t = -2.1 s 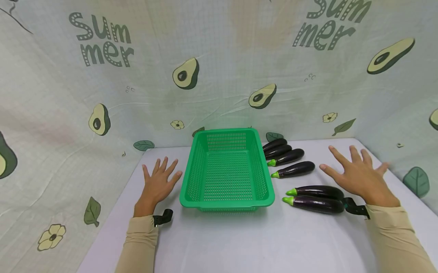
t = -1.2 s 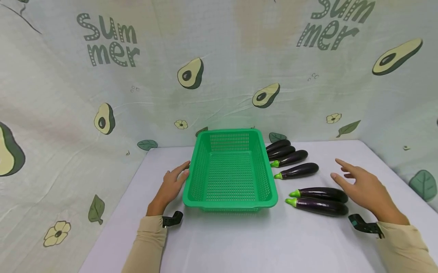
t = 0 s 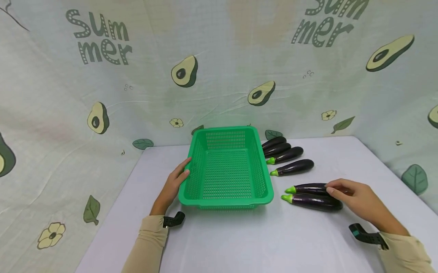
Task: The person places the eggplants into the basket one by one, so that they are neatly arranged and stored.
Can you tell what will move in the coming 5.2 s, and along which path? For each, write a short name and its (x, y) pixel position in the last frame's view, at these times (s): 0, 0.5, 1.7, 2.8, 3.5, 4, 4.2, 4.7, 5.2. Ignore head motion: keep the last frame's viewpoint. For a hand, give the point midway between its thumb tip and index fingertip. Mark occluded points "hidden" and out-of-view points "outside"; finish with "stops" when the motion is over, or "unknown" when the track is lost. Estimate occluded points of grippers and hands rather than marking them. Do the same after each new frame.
dark purple eggplant with green stem: (313, 202) (311, 201) (307, 195) (305, 185) (300, 176) (286, 164) (283, 162) (275, 158) (264, 154)
right hand: (331, 190) (324, 200) (317, 198) (316, 187) (310, 179) (296, 166) (293, 164) (283, 160) (274, 155)

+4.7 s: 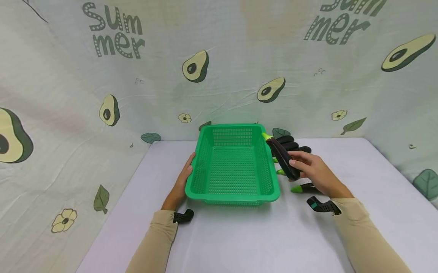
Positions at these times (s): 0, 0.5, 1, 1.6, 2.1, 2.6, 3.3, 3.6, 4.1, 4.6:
dark purple eggplant with green stem: (283, 157) (272, 152) (266, 151) (257, 150) (250, 151) (245, 153) (238, 158) (235, 163) (234, 170) (231, 171)
right hand: (291, 158) (281, 154) (276, 153) (266, 153) (261, 154) (256, 156) (247, 159) (244, 163) (242, 171) (240, 172)

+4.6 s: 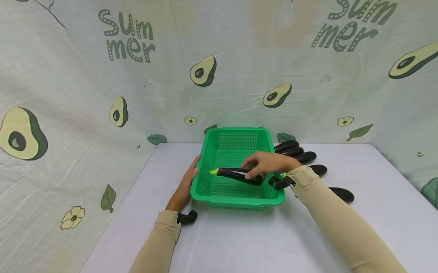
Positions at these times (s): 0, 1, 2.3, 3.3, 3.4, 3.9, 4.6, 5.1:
dark purple eggplant with green stem: (236, 174) (234, 179) (238, 193) stops
right hand: (245, 176) (242, 180) (241, 187) (247, 169) (251, 166) (272, 162) (291, 165) (307, 171)

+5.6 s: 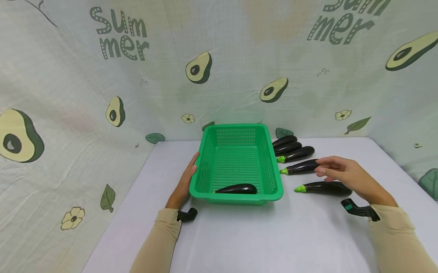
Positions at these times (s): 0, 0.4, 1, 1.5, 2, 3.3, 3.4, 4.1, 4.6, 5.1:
dark purple eggplant with green stem: (325, 188) (325, 188) (326, 182) (326, 183) (326, 184) (325, 178) (324, 177) (320, 174) (318, 174) (317, 173)
right hand: (323, 168) (337, 169) (342, 176) (340, 178) (339, 182) (338, 180) (337, 179) (333, 177) (332, 177) (328, 175)

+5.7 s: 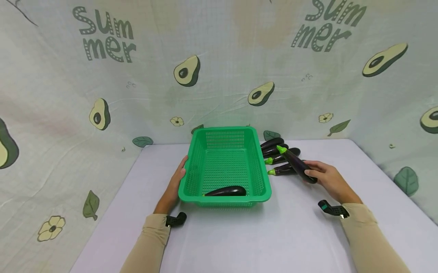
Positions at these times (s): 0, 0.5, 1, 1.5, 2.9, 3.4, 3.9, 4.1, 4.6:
dark purple eggplant with green stem: (298, 165) (288, 159) (282, 153) (280, 152) (260, 145) (251, 147) (247, 147) (245, 148) (236, 150)
right hand: (307, 169) (297, 163) (290, 156) (288, 155) (269, 147) (261, 148) (255, 148) (253, 149) (244, 150)

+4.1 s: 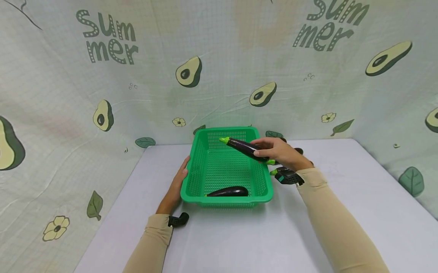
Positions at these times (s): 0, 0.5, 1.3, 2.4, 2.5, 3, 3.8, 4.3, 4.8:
dark purple eggplant with green stem: (246, 149) (238, 151) (229, 159) (226, 169) (226, 170) (226, 173) (226, 177) (227, 177) (227, 182)
right hand: (254, 149) (246, 150) (236, 157) (230, 168) (230, 169) (230, 172) (231, 176) stops

